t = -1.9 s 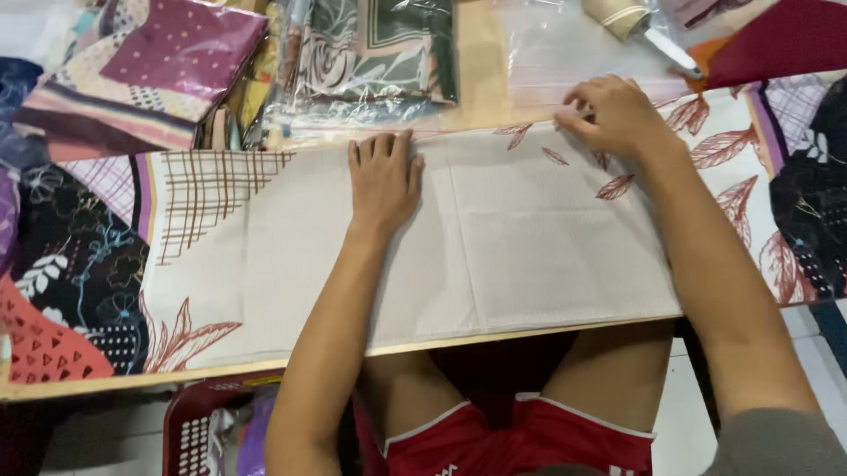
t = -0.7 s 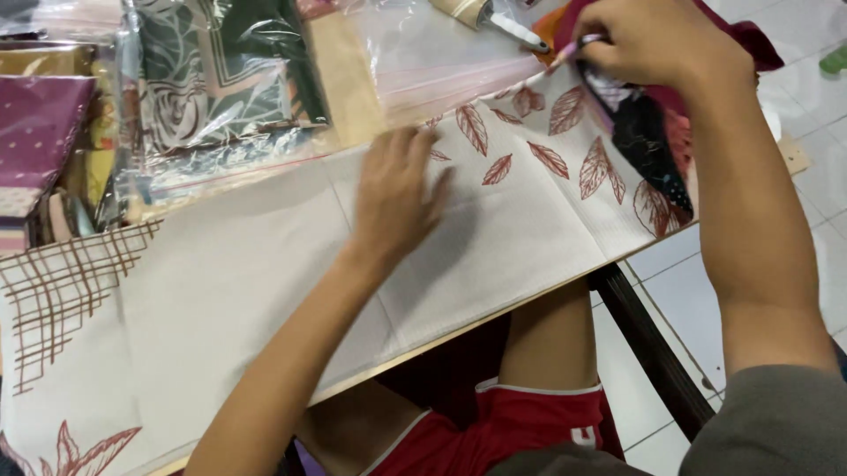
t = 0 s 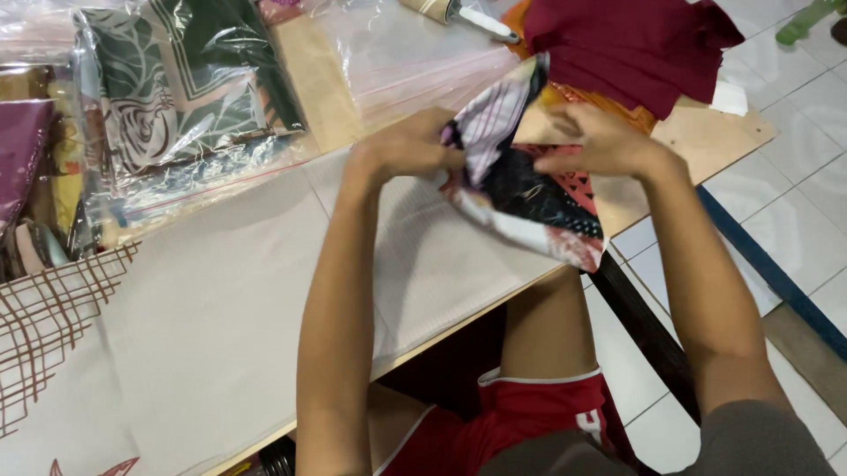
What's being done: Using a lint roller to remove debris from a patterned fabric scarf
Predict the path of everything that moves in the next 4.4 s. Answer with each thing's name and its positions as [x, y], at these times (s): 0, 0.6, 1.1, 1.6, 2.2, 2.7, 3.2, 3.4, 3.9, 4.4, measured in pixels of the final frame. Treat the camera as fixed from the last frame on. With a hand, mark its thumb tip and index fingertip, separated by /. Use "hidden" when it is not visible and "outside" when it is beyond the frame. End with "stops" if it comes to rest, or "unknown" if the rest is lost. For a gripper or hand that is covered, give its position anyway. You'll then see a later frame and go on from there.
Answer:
patterned leaf-print scarf: [298, 271] [301, 281] [302, 281] [300, 283] [274, 302] [218, 364] [86, 371] [177, 310] [246, 225] [303, 257]
left hand: [472, 167]/[472, 161] [451, 144]/[459, 137] [443, 169]/[417, 159] [472, 154]/[491, 125] [480, 198]/[495, 122] unknown
right hand: [533, 180]/[550, 118] [564, 155]/[569, 164] [541, 199]/[560, 200] [610, 194]/[600, 175] [584, 257]/[599, 207] [44, 344]/[23, 319] outside [307, 228]/[328, 206] [461, 142]/[484, 169] [477, 123]/[482, 132]

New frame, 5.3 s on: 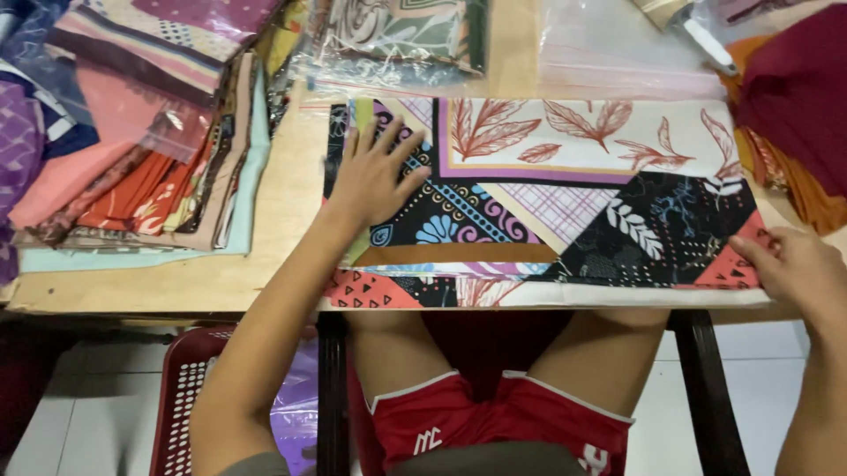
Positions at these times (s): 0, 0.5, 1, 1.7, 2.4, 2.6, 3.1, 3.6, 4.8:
patterned leaf-print scarf: [545, 205] [547, 203] [537, 210] [537, 205] [538, 212] [535, 211] [526, 222] [529, 220] [527, 213]
left hand: [432, 171]/[429, 134] [388, 158]/[373, 141] [393, 300]/[395, 258] [341, 277]/[346, 272] [385, 221]/[366, 200] [386, 132]/[374, 113] [364, 112]/[352, 116] [362, 110]/[343, 115] [360, 108]/[341, 110]
right hand: [733, 239]/[757, 262] [738, 64]/[756, 45] [650, 209]/[654, 196] [607, 275]/[601, 264] [658, 244]/[665, 217] [708, 148]/[736, 124] [707, 156]/[712, 130] [709, 157]/[705, 138] [708, 159]/[705, 141]

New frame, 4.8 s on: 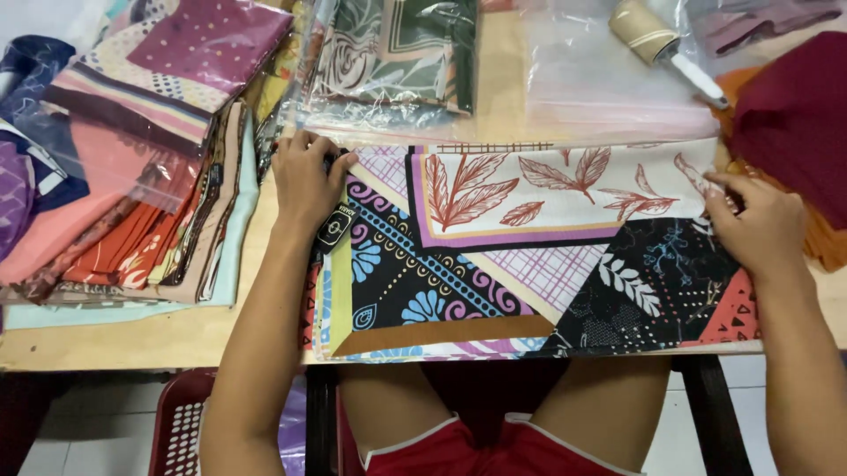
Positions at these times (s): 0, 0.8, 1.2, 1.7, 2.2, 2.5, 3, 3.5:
patterned leaf-print scarf: [529, 251] [522, 253] [519, 258] [512, 256] [523, 252] [527, 260] [532, 252] [525, 247]
lint roller: [658, 42] [658, 42] [657, 49] [657, 29] [658, 213] [752, 220] [796, 286] [806, 321]
right hand: [713, 195]/[709, 177] [716, 161]/[709, 131] [718, 107]/[721, 95] [663, 63]/[687, 73] [639, 238]/[667, 234] [700, 226]/[732, 243] [755, 270]/[785, 295] [743, 332]/[772, 350]

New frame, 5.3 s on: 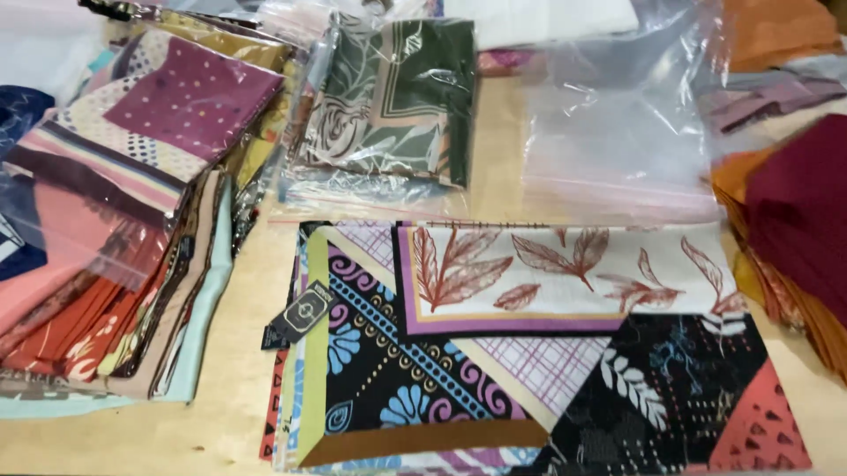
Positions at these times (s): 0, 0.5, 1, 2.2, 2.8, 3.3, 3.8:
patterned leaf-print scarf: [529, 344] [529, 344] [529, 344] [539, 323] [540, 317] stops
lint roller: hidden hidden outside [621, 456] [647, 442] [653, 454] [642, 448]

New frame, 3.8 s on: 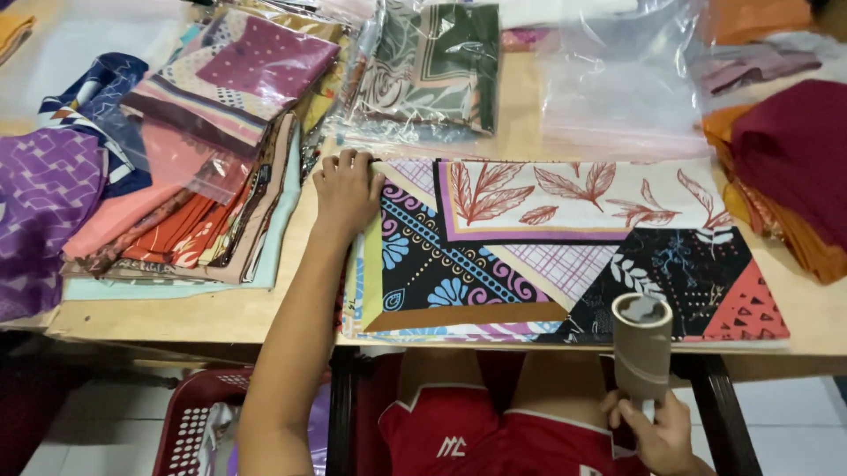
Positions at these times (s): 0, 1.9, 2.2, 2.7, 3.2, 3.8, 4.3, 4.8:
patterned leaf-print scarf: [556, 251] [558, 257] [559, 246] [556, 257] [551, 253] [547, 254] [525, 259] [530, 254]
lint roller: [642, 354] [612, 308] [699, 295] [599, 319] [691, 306] [700, 276] [739, 205] [717, 188]
left hand: [381, 174]/[368, 160] [374, 163]/[360, 159] stops
right hand: [625, 397]/[614, 401] [629, 393]/[620, 372] [717, 366]/[695, 354] [624, 400]/[612, 374] [705, 375]/[726, 372] [706, 333]/[752, 350] [735, 245]/[757, 282] [715, 226]/[739, 245]

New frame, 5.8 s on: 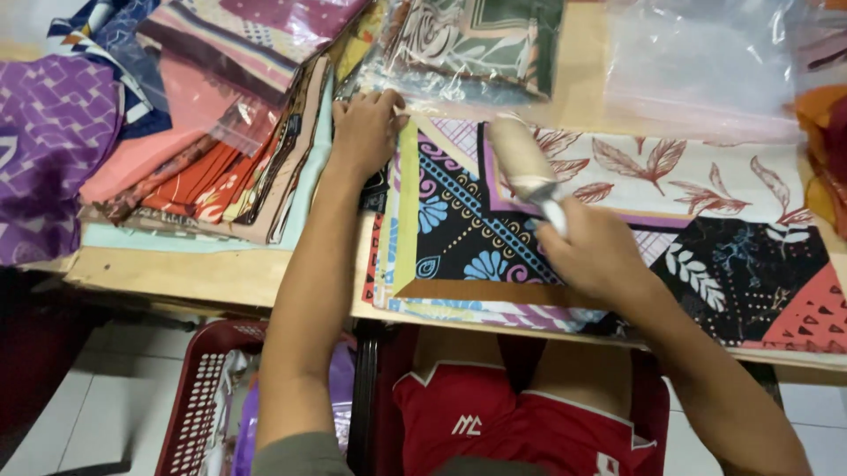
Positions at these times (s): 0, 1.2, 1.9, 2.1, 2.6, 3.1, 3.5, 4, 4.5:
patterned leaf-print scarf: [602, 231] [597, 238] [586, 230] [592, 232] [580, 236] [569, 247] [564, 246] [573, 241] [584, 238]
lint roller: [525, 168] [423, 238] [424, 295] [414, 307] [532, 301] [617, 341] [761, 321] [795, 214] [808, 171]
left hand: [402, 115]/[400, 110] [408, 124]/[401, 117] [407, 125]/[401, 117] [406, 125]/[400, 117] [398, 125]/[398, 120] [416, 121]/[390, 118] [412, 124]/[392, 113] [437, 134]/[453, 103] [494, 178]/[496, 132]
right hand: [544, 225]/[558, 226] [428, 300]/[455, 293] [436, 366]/[460, 346] [458, 380]/[475, 384] [599, 319]/[589, 300] [661, 389]/[672, 354] [791, 401]/[797, 389] [806, 277]/[819, 285] [789, 207]/[811, 232]

